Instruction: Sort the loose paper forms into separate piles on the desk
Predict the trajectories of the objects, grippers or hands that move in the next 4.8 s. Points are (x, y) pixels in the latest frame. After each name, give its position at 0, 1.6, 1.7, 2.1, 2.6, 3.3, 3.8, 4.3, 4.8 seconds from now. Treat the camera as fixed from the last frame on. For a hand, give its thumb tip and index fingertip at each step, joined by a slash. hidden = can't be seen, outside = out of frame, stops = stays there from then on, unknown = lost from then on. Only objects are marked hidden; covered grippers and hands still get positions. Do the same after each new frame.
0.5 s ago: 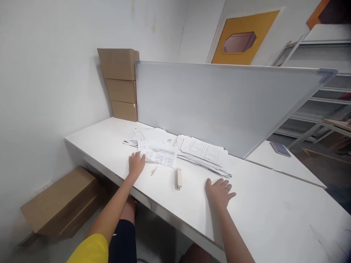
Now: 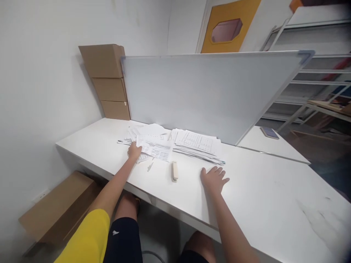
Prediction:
paper forms with grid tables: (146, 143) (138, 153) (137, 155) (131, 149) (114, 218) (140, 244) (142, 233) (145, 225) (150, 229)
left hand: (140, 147)/(136, 142) (133, 149)/(135, 151) (134, 150)/(134, 151) (120, 144)/(120, 144) (98, 232)/(98, 227) (120, 233)/(119, 231) unknown
right hand: (205, 169)/(217, 168) (205, 170)/(216, 168) (204, 170)/(216, 168) (205, 170)/(216, 168) (206, 173)/(210, 164) (166, 251)/(166, 230) (165, 230)/(164, 224) (163, 227)/(165, 223) (167, 227)/(167, 222)

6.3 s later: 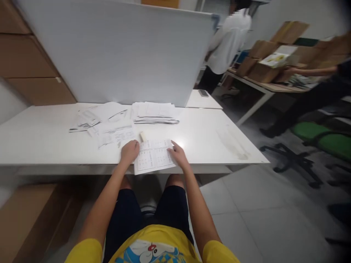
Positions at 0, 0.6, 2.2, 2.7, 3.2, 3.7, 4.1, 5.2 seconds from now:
paper forms with grid tables: (154, 156) (159, 155) (163, 120) (158, 117) (153, 114) stops
paper forms with oval stamp: (116, 136) (116, 136) (116, 136) (116, 136) (116, 136) (124, 147) (119, 157) (144, 148)
left hand: (137, 145)/(138, 146) (138, 147)/(139, 147) (134, 144)/(145, 134) (137, 145)/(145, 136) (136, 144)/(144, 136) (126, 157)/(124, 150) (111, 174)/(120, 166) (128, 150)/(125, 155)
right hand: (168, 149)/(169, 141) (171, 146)/(170, 140) (177, 123)/(176, 120) unknown

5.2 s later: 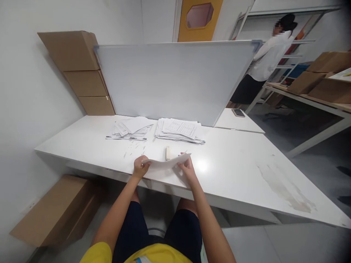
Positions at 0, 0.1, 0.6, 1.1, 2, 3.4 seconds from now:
paper forms with oval stamp: (166, 163) (166, 163) (171, 192) (172, 177) (176, 175) (183, 172)
left hand: (151, 162)/(147, 165) (151, 160)/(148, 164) (147, 191)/(145, 181) (156, 177)/(155, 180) (141, 178)/(148, 183) (170, 165)/(175, 161)
right hand: (178, 162)/(181, 154) (181, 162)/(183, 158) (189, 189)/(189, 192) (190, 174)/(191, 173) (195, 168)/(191, 166) (197, 169)/(192, 163)

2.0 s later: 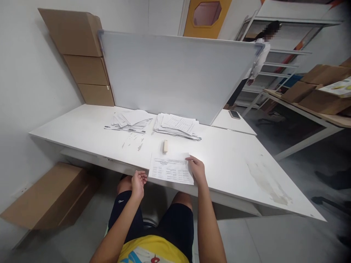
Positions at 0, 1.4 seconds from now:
left hand: (138, 168)/(144, 173) (167, 158)/(171, 154)

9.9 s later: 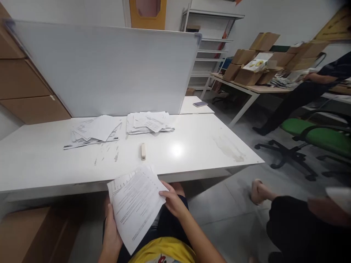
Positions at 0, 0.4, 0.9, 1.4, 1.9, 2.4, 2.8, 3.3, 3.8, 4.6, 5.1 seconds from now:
bunch of printed text forms: (137, 207) (142, 200) (143, 201) (142, 200) (144, 205) stops
left hand: (111, 202)/(119, 196) (126, 203)/(124, 198) (125, 202)/(126, 199) (129, 205)/(127, 199) (131, 205)/(130, 200) stops
right hand: (159, 192)/(155, 182) (165, 191)/(164, 182) (167, 190)/(163, 186) (168, 190)/(165, 185) (171, 194)/(166, 188) (169, 194)/(166, 189) (166, 188)/(164, 188) (166, 189)/(165, 190) stops

